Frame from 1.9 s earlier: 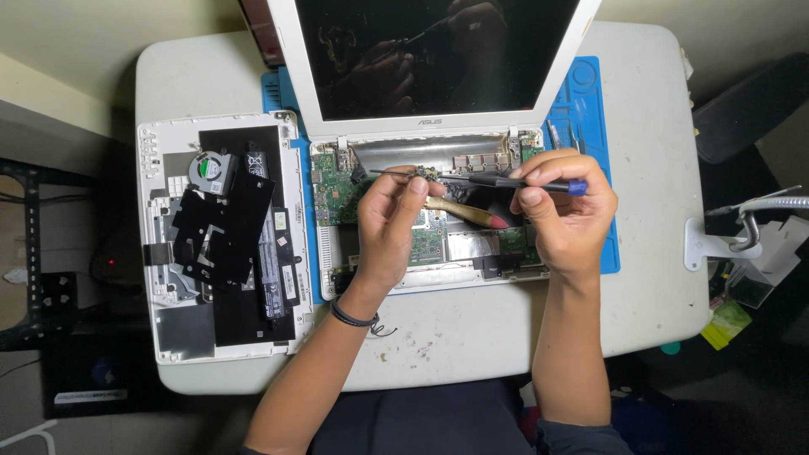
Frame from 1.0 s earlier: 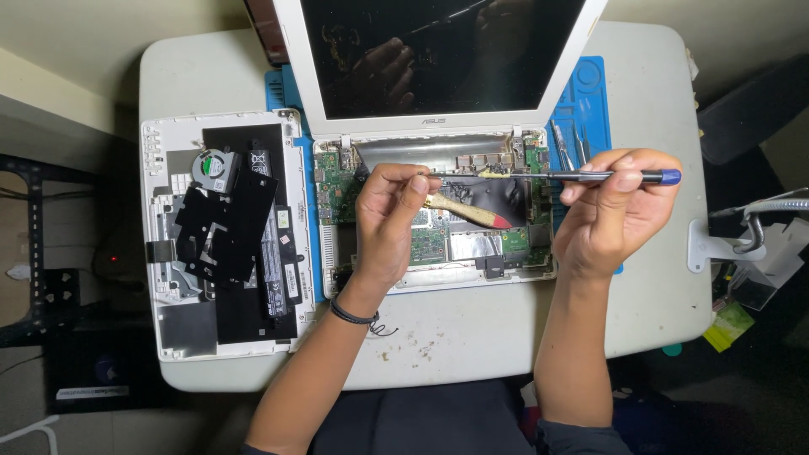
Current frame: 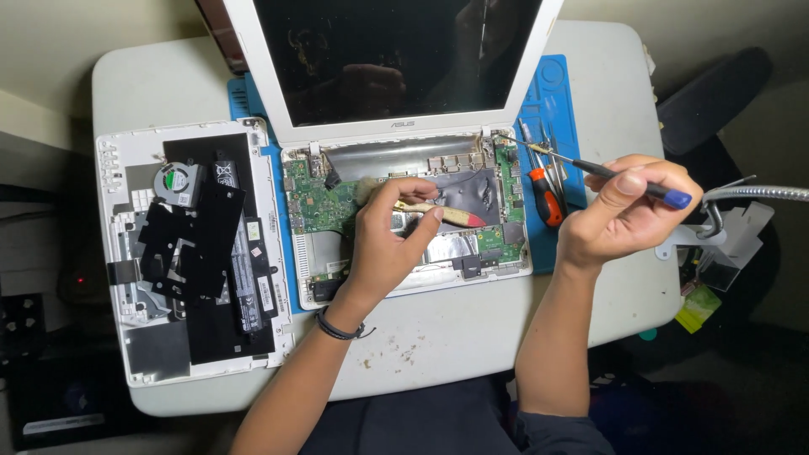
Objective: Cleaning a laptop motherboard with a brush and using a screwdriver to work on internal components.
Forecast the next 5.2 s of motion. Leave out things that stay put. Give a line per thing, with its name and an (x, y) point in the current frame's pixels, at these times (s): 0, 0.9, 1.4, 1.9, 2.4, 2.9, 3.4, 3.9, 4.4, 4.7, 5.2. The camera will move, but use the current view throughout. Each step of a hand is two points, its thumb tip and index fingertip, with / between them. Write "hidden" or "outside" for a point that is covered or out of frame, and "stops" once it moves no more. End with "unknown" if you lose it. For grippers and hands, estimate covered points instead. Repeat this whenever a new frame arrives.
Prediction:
black precision screwdriver with blue cap: (594, 168) (582, 158) (588, 160) (586, 159) (584, 157) (595, 165) (593, 171) (604, 176) (584, 161) (580, 158) (568, 151)
wooden brush with red-tipped handle: (420, 207) (420, 207) (420, 207) (412, 206) (410, 209) (403, 215) stops
left hand: (436, 210)/(433, 192) (481, 257)/(503, 218) (484, 249)/(506, 213) (493, 244)/(506, 216) (491, 243)/(502, 218) (478, 182)/(464, 175) (470, 176)/(469, 171) (485, 186)/(472, 160) (513, 216)/(510, 170) stops
right hand: (638, 172)/(640, 174) (612, 153)/(609, 161) (623, 157)/(620, 163) (625, 154)/(622, 159) (623, 151)/(622, 155) (667, 154)/(641, 164) (667, 157)/(646, 165) (674, 173)/(668, 167) (620, 156)/(623, 159) (615, 152)/(614, 157) (596, 151)/(603, 136)

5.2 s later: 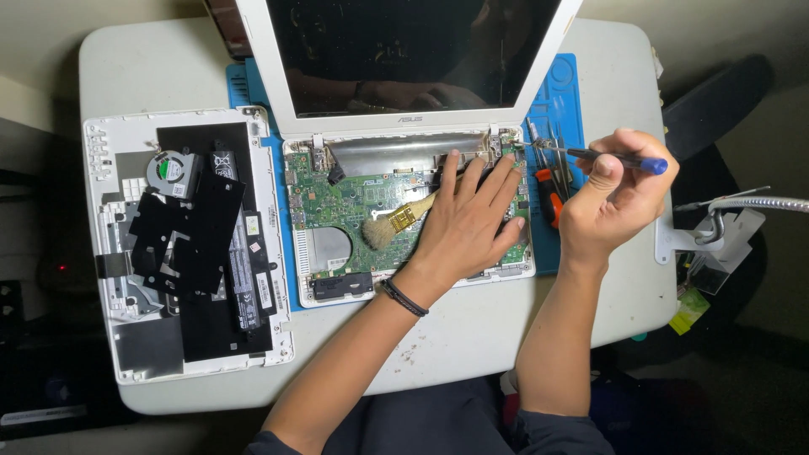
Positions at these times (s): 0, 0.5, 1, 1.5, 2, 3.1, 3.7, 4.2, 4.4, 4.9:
black precision screwdriver with blue cap: (585, 153) (579, 111) (583, 129) (585, 138) (590, 140) (586, 143) (588, 137) (586, 141) (587, 138) (591, 136)
right hand: (614, 154)/(622, 139) (612, 96)/(639, 57) (620, 122)/(658, 95) (613, 124)/(646, 116) (630, 130)/(653, 116) (617, 126)/(647, 126) (616, 129)/(648, 112) (608, 124)/(634, 122) (617, 135)/(648, 106) (619, 128)/(648, 106)

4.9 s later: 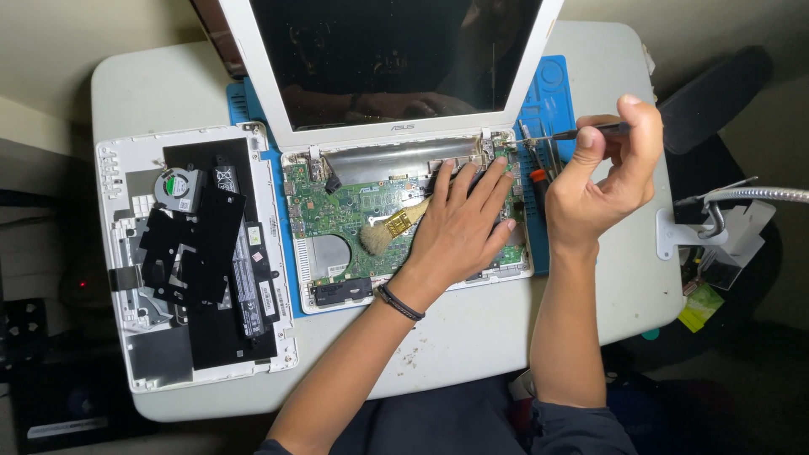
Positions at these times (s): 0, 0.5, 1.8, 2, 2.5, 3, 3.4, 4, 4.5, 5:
black precision screwdriver with blue cap: (571, 134) (582, 138) (565, 159) (557, 160) (555, 163) (563, 171) (564, 176) (559, 177) (582, 164) (578, 163)
left hand: (512, 222)/(510, 174) (502, 213)/(507, 175) (481, 196)/(472, 172) (482, 199)/(476, 183) (482, 197)/(481, 186) (482, 200)/(485, 201) (490, 207)/(492, 204) (493, 210)/(492, 210) (438, 183)/(439, 179) (448, 184)/(449, 180)
right hand: (598, 125)/(624, 103) (608, 126)/(641, 112) (625, 134)/(659, 111) (607, 135)/(638, 109) (601, 138)/(629, 111) (597, 149)/(624, 122) (601, 150)/(628, 124) (588, 149)/(616, 119) (664, 146)/(698, 131) (656, 145)/(688, 133)

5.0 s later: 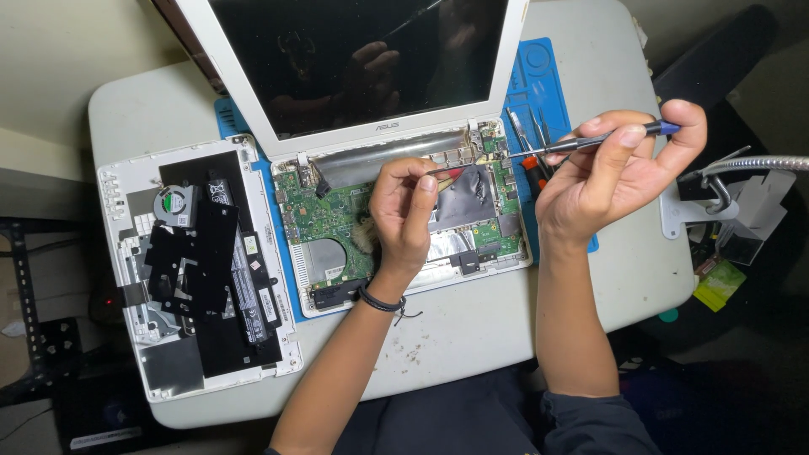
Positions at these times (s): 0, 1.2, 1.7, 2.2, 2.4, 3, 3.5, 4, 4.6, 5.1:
black precision screwdriver with blue cap: (559, 148) (566, 151) (590, 147) (575, 142) (573, 142) (564, 130) stops
left hand: (429, 181)/(430, 176) (429, 176)/(433, 171) (484, 200)/(486, 175) (509, 231)/(508, 194) (508, 231)/(506, 194) (505, 228)/(505, 194) (501, 228)/(506, 195) (503, 228)/(507, 195) (499, 226)/(499, 189) (499, 225)/(500, 190)
right hand: (635, 124)/(668, 108) (643, 128)/(683, 113) (649, 134)/(688, 118) (613, 124)/(636, 109) (609, 125)/(633, 111) (583, 119)/(624, 82) (575, 108)/(609, 87) (585, 116)/(602, 94) (570, 109)/(591, 102) (593, 111)/(606, 95)

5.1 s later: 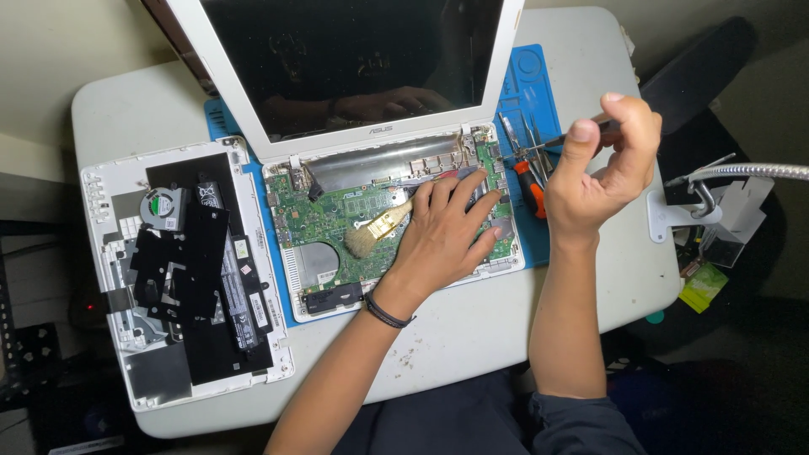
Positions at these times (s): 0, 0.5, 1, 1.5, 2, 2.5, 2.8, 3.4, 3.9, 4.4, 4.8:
black precision screwdriver with blue cap: (561, 139) (562, 135) (560, 140) (557, 145) (556, 136) (577, 144) (552, 151) (534, 152) (527, 155) (548, 160) (561, 154)
left hand: (495, 229)/(496, 194) (496, 230)/(495, 196) (496, 229)/(497, 196) (496, 230)/(497, 198) (492, 225)/(486, 170) (469, 206)/(471, 166) (463, 198)/(460, 176) (468, 199)/(464, 186) (460, 197)/(456, 194) (438, 189)/(444, 185) (436, 185)/(440, 178)
right hand: (591, 118)/(604, 103) (593, 126)/(610, 86) (574, 113)/(595, 96) (571, 119)/(591, 106) (579, 116)/(590, 101) (621, 128)/(646, 112) (614, 120)/(635, 90) (576, 121)/(590, 92) (565, 124)/(580, 98) (614, 122)/(633, 99) (643, 128)/(665, 107)

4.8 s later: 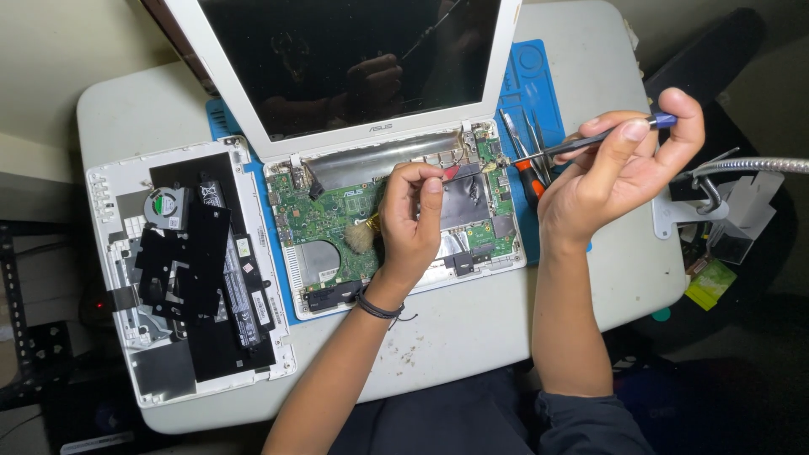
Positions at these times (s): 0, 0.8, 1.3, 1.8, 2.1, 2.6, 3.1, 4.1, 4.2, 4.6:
black precision screwdriver with blue cap: (560, 149) (532, 151) (519, 149) (520, 150) (520, 151) (524, 153) (520, 154) (562, 150) (564, 150) (575, 151)
left hand: (435, 182)/(439, 175) (454, 203)/(453, 188) (452, 194)/(447, 179) (457, 195)/(454, 190) (460, 196)/(457, 186) (467, 197)/(474, 196) (460, 200)/(462, 195) (429, 179)/(434, 178) (431, 179)/(435, 177) (442, 184)/(436, 172)
right hand: (643, 122)/(665, 100) (601, 118)/(618, 91) (579, 117)/(595, 85) (573, 120)/(591, 86) (575, 120)/(594, 89) (562, 126)/(570, 98) (562, 120)/(566, 94) (651, 131)/(676, 114) (656, 130)/(680, 113) (667, 131)/(690, 114)

